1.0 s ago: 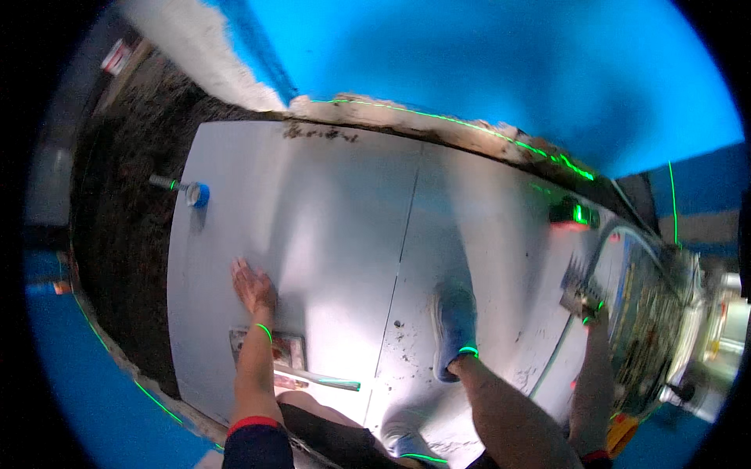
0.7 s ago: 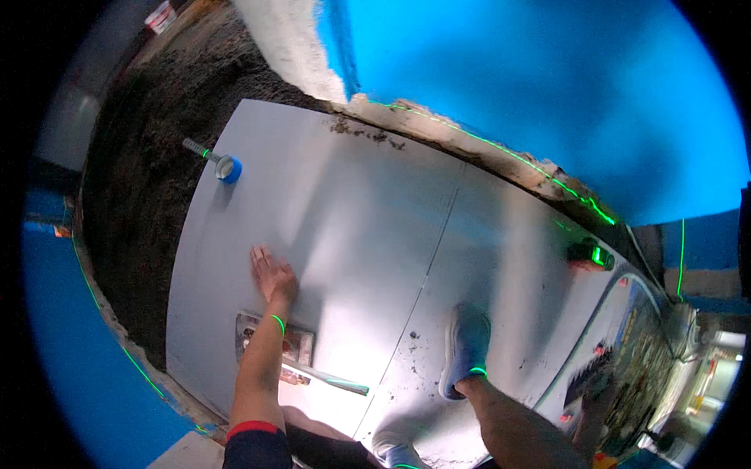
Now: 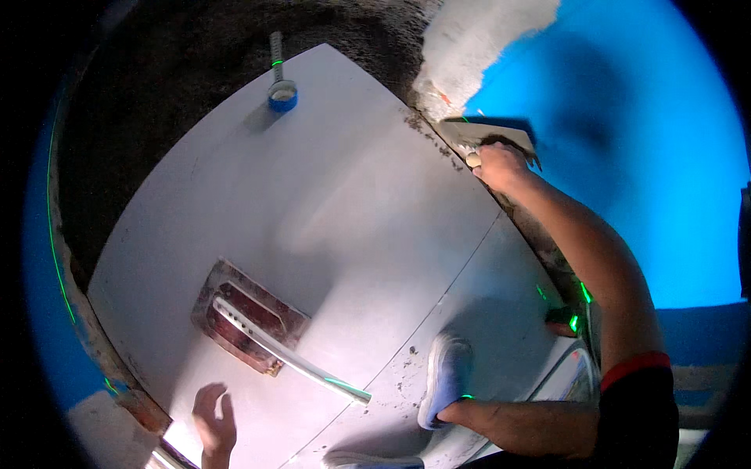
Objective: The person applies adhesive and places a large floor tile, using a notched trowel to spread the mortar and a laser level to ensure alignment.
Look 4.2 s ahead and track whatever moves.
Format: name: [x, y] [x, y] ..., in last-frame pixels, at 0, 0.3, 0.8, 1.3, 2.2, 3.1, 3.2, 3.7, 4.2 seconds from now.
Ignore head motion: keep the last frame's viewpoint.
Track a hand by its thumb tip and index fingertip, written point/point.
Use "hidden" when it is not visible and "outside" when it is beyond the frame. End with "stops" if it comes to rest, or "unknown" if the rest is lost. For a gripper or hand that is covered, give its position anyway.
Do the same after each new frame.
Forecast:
notched trowel with wooden handle: [493, 140] [471, 123] [464, 136] stops
red tile beater with white handle: [252, 322] [252, 322] [252, 322] [245, 318] [247, 287] [257, 291] [249, 289] [238, 318] [241, 309]
left hand: [225, 394]/[223, 390] [252, 427]/[246, 424] [327, 385]/[321, 385] [485, 190]/[495, 165] [458, 194]/[451, 172] [456, 175]/[446, 163] [451, 170]/[439, 160] [435, 193]/[437, 175] [428, 205]/[435, 171]
right hand: [478, 169]/[485, 157] [452, 153]/[460, 134] [347, 311]/[348, 309] [270, 347]/[276, 358] [279, 294]/[305, 312] [289, 305]/[313, 323] [279, 308]/[308, 330] [276, 330]/[299, 343] [311, 336]/[307, 333]

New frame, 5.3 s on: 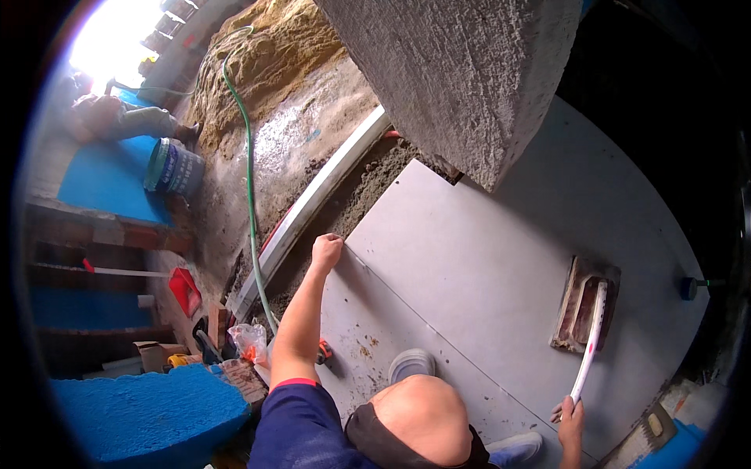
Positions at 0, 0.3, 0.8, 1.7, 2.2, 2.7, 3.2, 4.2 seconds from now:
notched trowel with wooden handle: [655, 427] [655, 427] [655, 427] [655, 427] [655, 427] [646, 426] [640, 440] hidden
red tile beater with white handle: [589, 307] [589, 307] [589, 307] [568, 302] [555, 282] [548, 269] [490, 255] [474, 217]
left hand: [341, 241]/[343, 240] [337, 241]/[343, 238] [333, 247]/[342, 242] [453, 295]/[453, 291] [536, 358]/[536, 346] [535, 330]/[530, 325] [467, 314]/[462, 302] [270, 384]/[267, 379]
right hand: [570, 398]/[563, 404] [570, 397]/[563, 403] [569, 397]/[562, 402] [531, 398]/[529, 394] [606, 409]/[599, 408] [635, 418]/[634, 416] [620, 460]/[628, 462] [642, 396]/[649, 389]

